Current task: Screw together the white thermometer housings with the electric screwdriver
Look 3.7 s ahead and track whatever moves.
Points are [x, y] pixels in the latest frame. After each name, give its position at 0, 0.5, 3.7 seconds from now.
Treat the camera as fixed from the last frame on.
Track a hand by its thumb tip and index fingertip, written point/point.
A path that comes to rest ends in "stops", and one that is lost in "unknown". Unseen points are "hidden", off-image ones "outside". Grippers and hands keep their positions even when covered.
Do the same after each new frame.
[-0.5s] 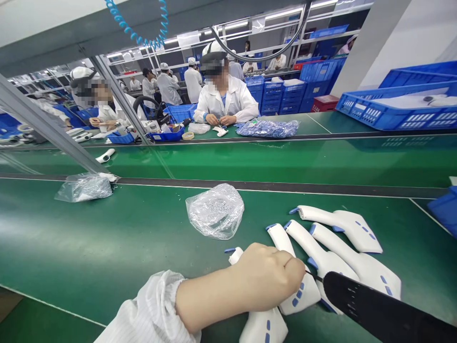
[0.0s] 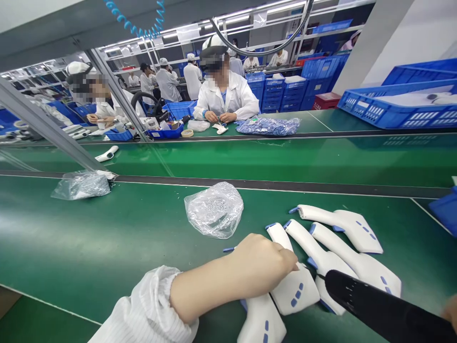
black electric screwdriver: hidden [400, 223] [376, 212]
white thermometer housing: [357, 261] [363, 270] [369, 278]
left hand: [290, 265]/[276, 269] [359, 306]/[351, 296] [352, 279]/[355, 288]

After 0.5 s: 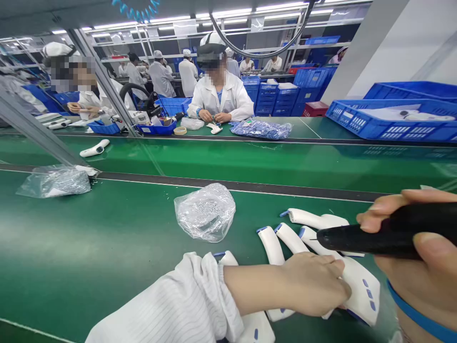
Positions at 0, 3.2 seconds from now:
black electric screwdriver: [393, 233] [368, 220]
left hand: [343, 309]/[336, 299] [337, 282]/[340, 291]
right hand: [419, 227]/[397, 192] [351, 222]/[348, 197]

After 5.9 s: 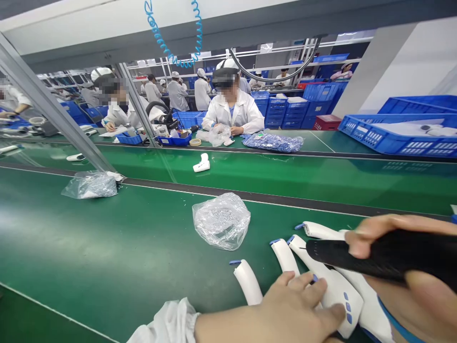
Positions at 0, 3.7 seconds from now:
black electric screwdriver: [389, 255] [328, 240]
white thermometer housing: [291, 268] [288, 279]
left hand: outside/[359, 310] outside
right hand: [411, 263]/[395, 224] [314, 239]/[314, 210]

